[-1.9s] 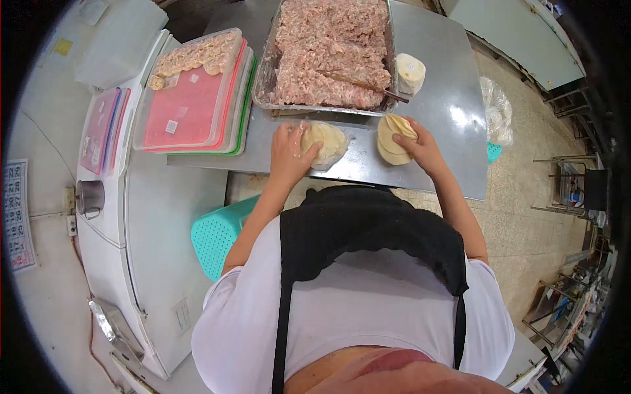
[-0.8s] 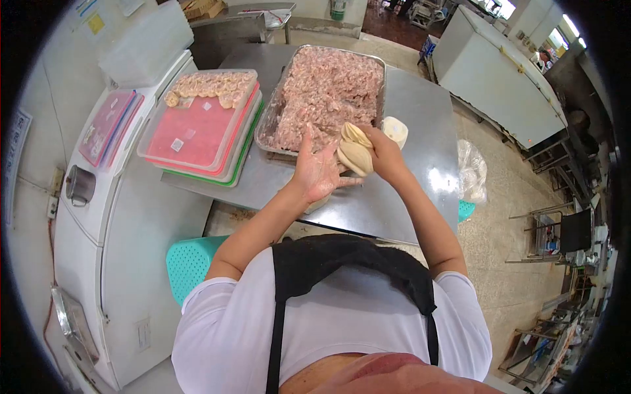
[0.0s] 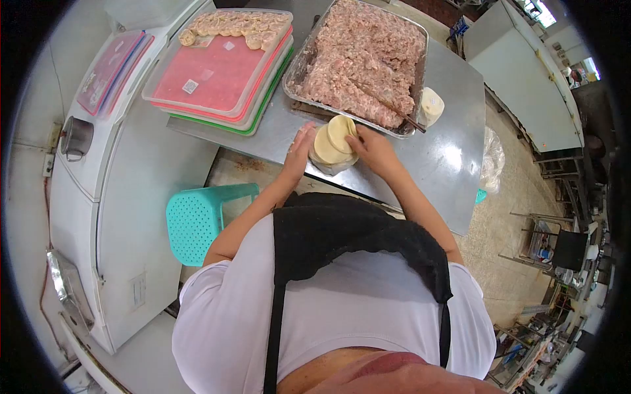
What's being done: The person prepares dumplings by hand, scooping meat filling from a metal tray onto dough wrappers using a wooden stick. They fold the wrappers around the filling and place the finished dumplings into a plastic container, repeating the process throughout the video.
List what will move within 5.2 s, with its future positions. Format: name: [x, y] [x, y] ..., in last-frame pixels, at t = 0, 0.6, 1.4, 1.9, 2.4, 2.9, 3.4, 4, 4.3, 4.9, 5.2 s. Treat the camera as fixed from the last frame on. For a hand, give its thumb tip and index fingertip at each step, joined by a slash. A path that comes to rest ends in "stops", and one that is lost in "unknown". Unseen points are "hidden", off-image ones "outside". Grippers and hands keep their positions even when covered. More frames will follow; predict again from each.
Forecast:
small stack of round dough wrappers: [336, 139] [373, 147] [338, 146] stops
wooden filling stick: [388, 105] [388, 105] [384, 102] [410, 90] [392, 93] [387, 86] [371, 97] [367, 103] [389, 91] [388, 96] [401, 83]
single round dough wrapper: hidden hidden hidden hidden [342, 118] [339, 130] [340, 119] [305, 95] [318, 114] [320, 86] [334, 94]
left hand: [308, 127]/[314, 120] [337, 151]/[330, 133] [338, 147]/[334, 138] [340, 134]/[337, 129] [342, 95]/[347, 103] [338, 140]/[334, 130] [340, 105]/[340, 110] [296, 75]/[309, 74] [312, 97]/[321, 95] [311, 72]/[316, 69] [324, 78]/[329, 74]
right hand: [350, 137]/[354, 128] [379, 139]/[378, 140] [405, 111]/[409, 103] [427, 104]/[428, 103] [399, 103]/[403, 108] [404, 102]/[405, 104] [373, 116]/[376, 121] [372, 123]/[373, 130] [401, 103]/[405, 109] [395, 97]/[391, 105] [419, 92]/[418, 96]

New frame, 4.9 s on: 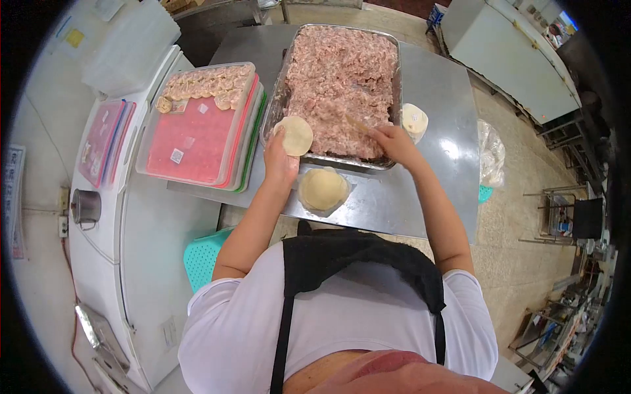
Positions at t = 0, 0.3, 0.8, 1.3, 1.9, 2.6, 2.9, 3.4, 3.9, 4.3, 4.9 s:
wooden filling stick: [365, 127] [374, 108] [381, 124] stops
single round dough wrapper: [294, 136] [308, 142] [301, 151] [333, 138] [314, 138] [312, 142] [310, 148] [303, 148] [304, 149] [303, 152] [320, 148]
left hand: [281, 125]/[287, 119] [294, 129]/[299, 122] [295, 137]/[298, 128] [333, 119]/[335, 114] [311, 121]/[315, 116] [307, 128]/[310, 122] [303, 131]/[305, 126] [297, 134]/[301, 127] [298, 135]/[302, 128] [296, 135]/[304, 130] [315, 131]/[320, 125]
right hand: [370, 131]/[369, 137] [396, 115]/[397, 118] [459, 195]/[462, 197] [414, 305]/[415, 309] [415, 308]/[418, 313] [404, 328]/[408, 335] [387, 346]/[389, 345] [412, 317]/[422, 318] [422, 311]/[427, 304] [423, 311]/[428, 286] [415, 330]/[424, 299]

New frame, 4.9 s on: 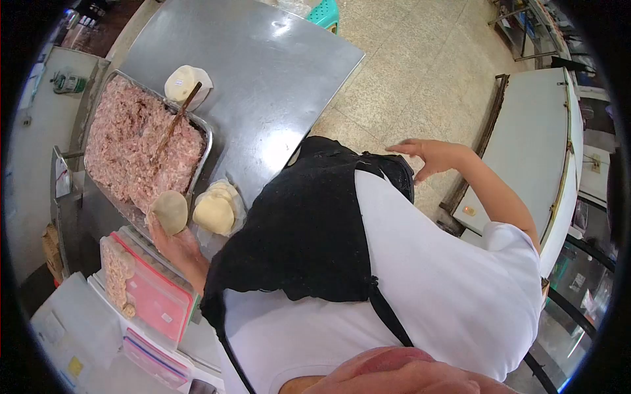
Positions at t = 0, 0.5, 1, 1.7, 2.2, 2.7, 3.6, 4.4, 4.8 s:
wooden filling stick: [177, 120] [177, 120] [177, 120] [177, 120] [177, 120] [177, 120] [177, 120] [183, 138] [182, 139]
single round dough wrapper: [171, 212] [175, 210] [169, 206] [174, 204] [173, 201] [170, 216] [172, 246] [158, 225] [145, 208]
left hand: [152, 217]/[151, 204] [155, 211]/[159, 200] [151, 206]/[152, 194] [155, 206]/[158, 195] [155, 202]/[156, 192] [154, 220]/[151, 210] [159, 252]/[158, 242] [147, 230]/[144, 218] [136, 215]/[133, 203]
right hand: [420, 181]/[390, 150] [387, 172]/[377, 155] [382, 173]/[379, 161] [409, 164]/[412, 160] [408, 166]/[412, 163] [343, 91]/[341, 84] [184, 134]/[176, 132] [172, 159]/[173, 149] [166, 163]/[175, 161]

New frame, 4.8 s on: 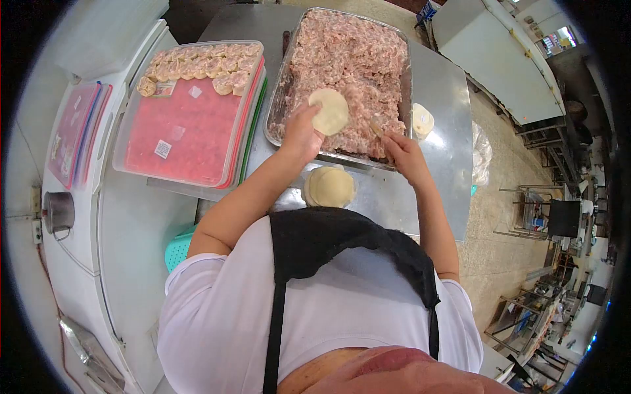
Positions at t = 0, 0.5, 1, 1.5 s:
wooden filling stick: [379, 132] [361, 119] [360, 100] [356, 122]
single round dough wrapper: [328, 111] [313, 109] [315, 90] [327, 116]
left hand: [322, 102]/[327, 93] [283, 74]/[317, 70] [296, 59]/[322, 63] [344, 133]/[342, 104]
right hand: [385, 136]/[380, 141] [386, 133]/[386, 130] [401, 117]/[397, 110] [387, 139]/[382, 132]

